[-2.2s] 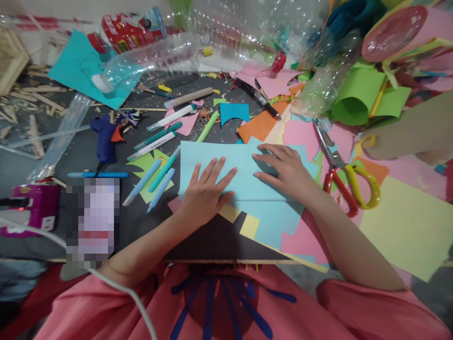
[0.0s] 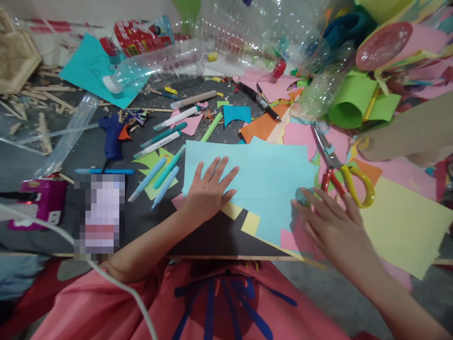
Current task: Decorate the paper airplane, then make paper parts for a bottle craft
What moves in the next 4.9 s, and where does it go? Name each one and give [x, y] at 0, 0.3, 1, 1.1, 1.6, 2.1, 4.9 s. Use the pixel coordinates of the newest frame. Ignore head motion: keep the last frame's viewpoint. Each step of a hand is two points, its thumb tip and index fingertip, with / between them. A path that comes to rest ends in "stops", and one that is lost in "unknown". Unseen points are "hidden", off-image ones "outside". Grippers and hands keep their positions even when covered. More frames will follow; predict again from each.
light blue paper sheet: [248, 172] [249, 172] [247, 172] [248, 172] [247, 171] [249, 172] [245, 143]
left hand: [234, 189]/[237, 168] [234, 189]/[237, 168] [229, 225]/[232, 201] [220, 225]/[222, 201] [193, 225]/[194, 199] [194, 226]/[193, 200] unknown
right hand: [305, 216]/[292, 205] [310, 218]/[301, 200] [250, 222]/[242, 201] [252, 222]/[246, 197] [293, 224]/[295, 195] [318, 210]/[319, 190] [271, 147]/[272, 150]

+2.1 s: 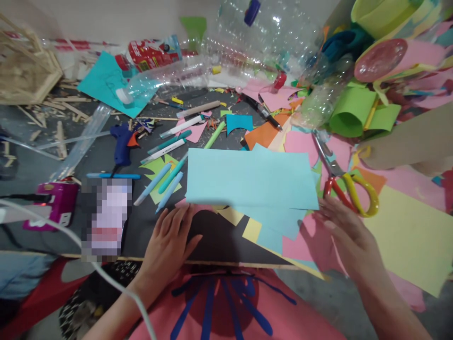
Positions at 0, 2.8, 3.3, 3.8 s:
light blue paper sheet: [251, 178] [247, 150] [241, 143] [239, 137]
right hand: [320, 218]/[321, 198] [272, 155]/[273, 157] [267, 167]/[251, 158] [238, 185]/[225, 168]

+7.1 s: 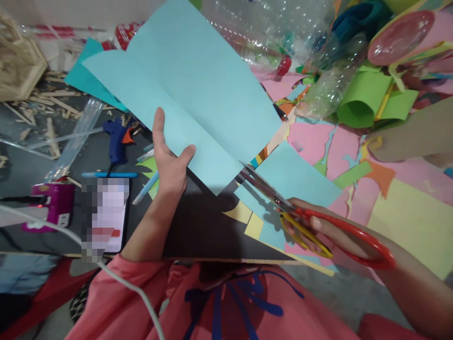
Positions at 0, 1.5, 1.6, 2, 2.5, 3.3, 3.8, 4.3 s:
light blue paper sheet: [195, 94] [198, 96] [198, 96] [198, 96] [211, 103] [210, 103] [217, 107] [226, 110]
scissors with red and yellow handles: [304, 217] [295, 216] [294, 216] [293, 215] [291, 215] stops
left hand: [194, 143]/[163, 106] [203, 153]/[166, 109] [203, 153]/[167, 109] [204, 153]/[170, 111] [216, 164]/[184, 117] [215, 160]/[184, 116] [220, 166]/[191, 120] [227, 173]/[201, 124]
right hand: [309, 221]/[289, 229] [292, 217]/[278, 224] [289, 218]/[279, 223] [292, 222]/[281, 227] unknown

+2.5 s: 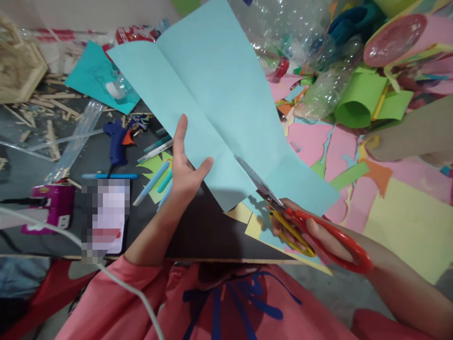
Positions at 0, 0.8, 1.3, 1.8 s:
light blue paper sheet: [211, 104] [210, 104] [217, 109] [225, 111]
left hand: [216, 164]/[184, 119] [216, 160]/[184, 117] [220, 167]/[191, 121] [227, 173]/[201, 125]

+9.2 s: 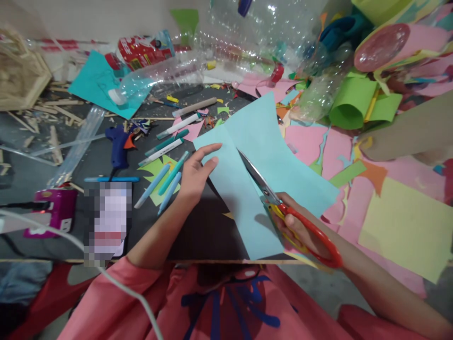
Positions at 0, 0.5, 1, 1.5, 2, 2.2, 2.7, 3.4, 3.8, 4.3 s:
light blue paper sheet: [255, 165] [253, 171] [254, 171] [254, 171] [259, 171] [259, 171] [263, 167] [271, 165] stops
narrow light blue paper strip: hidden hidden hidden hidden hidden hidden hidden [231, 201] [232, 201] [242, 229]
scissors with red and yellow handles: [285, 210] [284, 215] [276, 209] [272, 206] [271, 204] [270, 204] [267, 201] [270, 199] [268, 198] [320, 164]
left hand: [219, 158]/[219, 147] [223, 165]/[220, 142] [224, 166]/[221, 142] [223, 166]/[218, 140] [228, 170]/[225, 144] [228, 169]/[225, 143] [226, 167]/[223, 143] [229, 171]/[228, 146] [227, 169]/[227, 146] [219, 163]/[214, 139]
right hand: [282, 214]/[267, 212] [291, 222]/[265, 213] [280, 214]/[264, 214] [276, 215]/[259, 210] [279, 208]/[261, 213] [277, 208]/[258, 208] [269, 208]/[254, 204] [275, 200]/[250, 196] [269, 197]/[254, 199] [311, 177]/[315, 164]

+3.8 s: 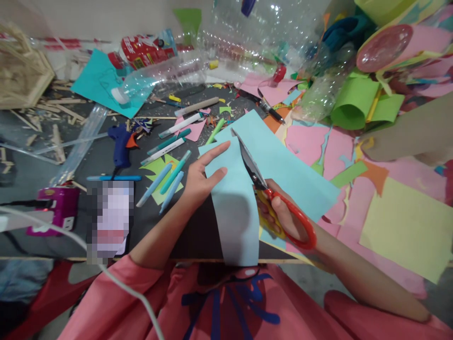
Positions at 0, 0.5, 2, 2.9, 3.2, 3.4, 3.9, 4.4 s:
light blue paper sheet: [273, 162] [273, 162] [247, 183] [248, 180] [249, 180] [247, 180] [252, 183] [261, 175]
narrow light blue paper strip: [234, 200] [244, 228] stops
scissors with red and yellow handles: [271, 196] [322, 164] [361, 155] stops
clear plastic bottle with red cap: [239, 57] [239, 57] [239, 57] [241, 56] [227, 46] [229, 114] [244, 169] [237, 157]
left hand: [229, 169]/[228, 145] [221, 162]/[216, 138] [194, 137]/[216, 145] [215, 152]/[209, 163] [212, 151]/[207, 162] [213, 149]/[204, 164] [212, 147]/[218, 155] [232, 165]/[230, 140]
right hand: [271, 197]/[255, 198] [312, 177]/[316, 164] [265, 213]/[261, 219] [234, 73]/[248, 45] [228, 79]/[241, 39] [241, 131]/[239, 90] [255, 168]/[235, 154] [244, 159]/[246, 132]

